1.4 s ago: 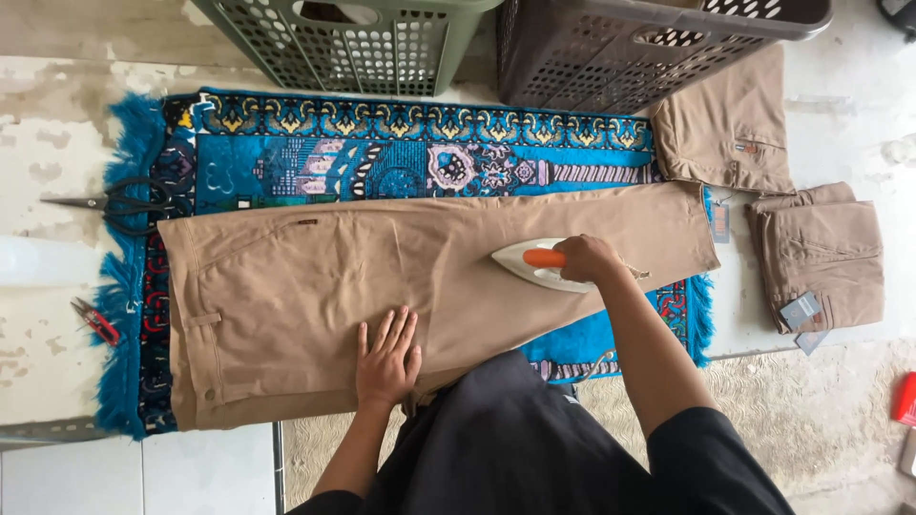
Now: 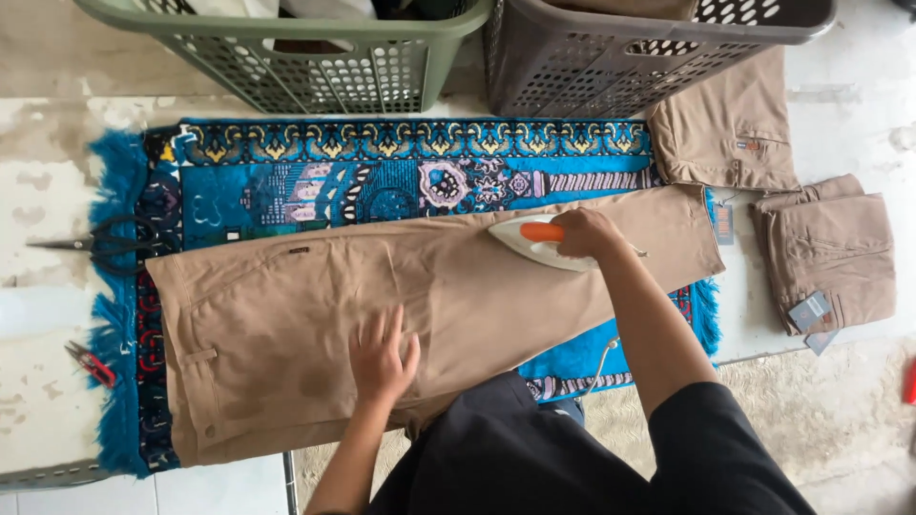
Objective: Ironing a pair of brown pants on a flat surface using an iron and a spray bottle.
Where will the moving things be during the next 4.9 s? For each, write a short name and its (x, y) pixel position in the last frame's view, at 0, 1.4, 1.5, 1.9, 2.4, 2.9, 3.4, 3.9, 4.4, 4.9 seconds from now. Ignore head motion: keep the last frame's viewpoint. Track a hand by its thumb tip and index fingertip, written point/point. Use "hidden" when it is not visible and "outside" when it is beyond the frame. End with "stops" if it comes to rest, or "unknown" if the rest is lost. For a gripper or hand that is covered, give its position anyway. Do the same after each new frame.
white iron with orange handle: (545, 240) (459, 262) (435, 263) (484, 257) (435, 260) (575, 245) (499, 267) (603, 266) (444, 267) (433, 253)
left hand: (416, 340)/(403, 309) (292, 311)/(272, 292) (274, 310)/(252, 292) (276, 312)/(248, 288) (275, 313)/(246, 286) (274, 312)/(244, 287) (276, 311)/(248, 286) (275, 309)/(248, 284) (391, 309)/(368, 277) (364, 312)/(340, 279)
right hand: (557, 252)/(545, 227) (474, 267)/(467, 252) (449, 267)/(443, 254) (498, 258)/(489, 243) (451, 262)/(444, 248) (574, 248)/(580, 226) (513, 272)/(512, 255) (608, 264)/(608, 258) (453, 273)/(447, 262) (444, 256)/(437, 246)

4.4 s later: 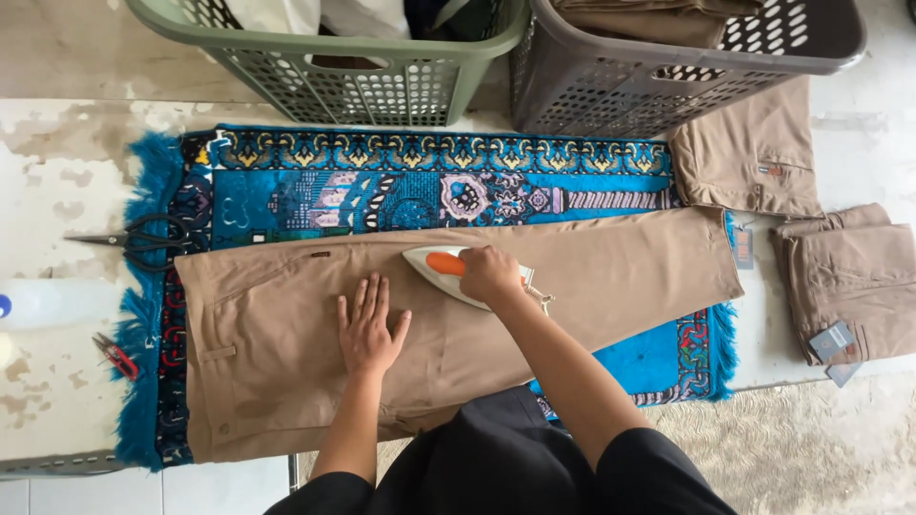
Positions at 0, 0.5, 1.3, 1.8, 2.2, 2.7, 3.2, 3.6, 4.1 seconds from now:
white iron with orange handle: (461, 275) (452, 260) (447, 268) (433, 259) (463, 267) (474, 292) (454, 284) (437, 263) (457, 305)
left hand: (407, 313)/(386, 280) (381, 314)/(359, 280) (375, 312)/(357, 278) (379, 312)/(356, 278) stops
right hand: (470, 280)/(464, 270) (462, 264)/(456, 253) (459, 273)/(456, 260) (450, 261)/(446, 252) (478, 273)/(475, 261) (487, 300)/(483, 287) (464, 289)/(462, 275) (447, 270)/(448, 253) (466, 313)/(468, 299)

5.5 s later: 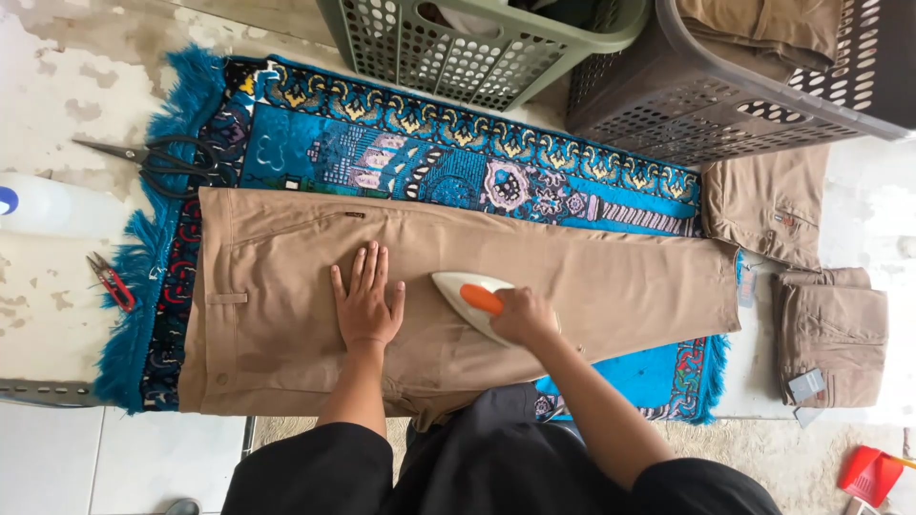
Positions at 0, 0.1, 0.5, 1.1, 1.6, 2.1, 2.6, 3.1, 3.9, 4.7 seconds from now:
white iron with orange handle: (484, 305) (484, 301) (484, 290) (480, 266) (481, 261) (478, 330) (505, 289) (577, 278) (613, 277) (519, 247)
right hand: (496, 311)/(494, 298) (493, 310)/(494, 294) (496, 298)/(499, 285) (487, 278)/(494, 261) (488, 272)/(494, 258) (490, 340)/(492, 324) (518, 297)/(523, 279) (583, 279)/(584, 275) (619, 270)/(621, 269) (536, 256)/(529, 237)

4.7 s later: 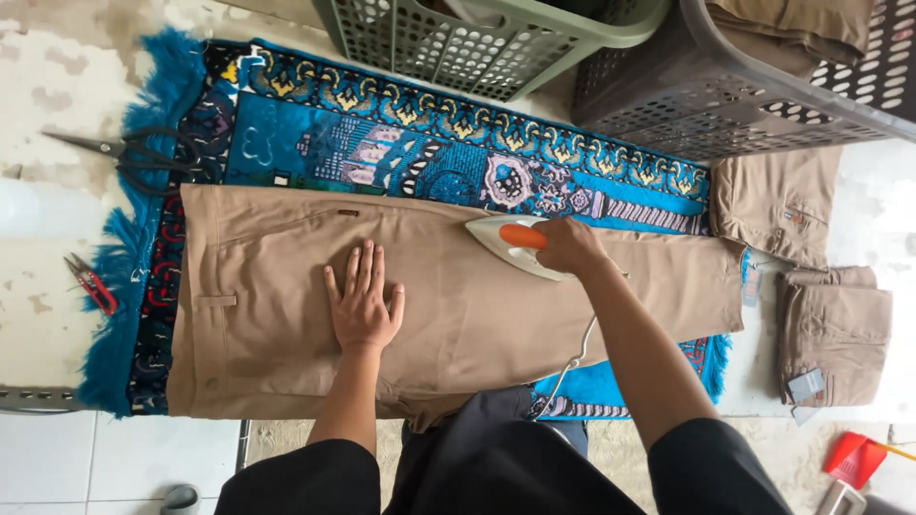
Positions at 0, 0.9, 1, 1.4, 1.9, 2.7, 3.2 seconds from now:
white iron with orange handle: (521, 245) (457, 228) (455, 230) (502, 260) (520, 302) (536, 329) (713, 319)
left hand: (399, 289)/(379, 249) (410, 295)/(380, 250) (409, 295)/(379, 251) (409, 293)/(380, 248) (401, 290)/(381, 251) (489, 371)/(467, 331) (487, 370)/(467, 328)
right hand: (538, 255)/(531, 234) (482, 239)/(474, 223) (476, 239)/(467, 220) (518, 274)/(512, 254) (533, 315)/(539, 296) (554, 343)/(553, 331) (728, 319)/(734, 309)

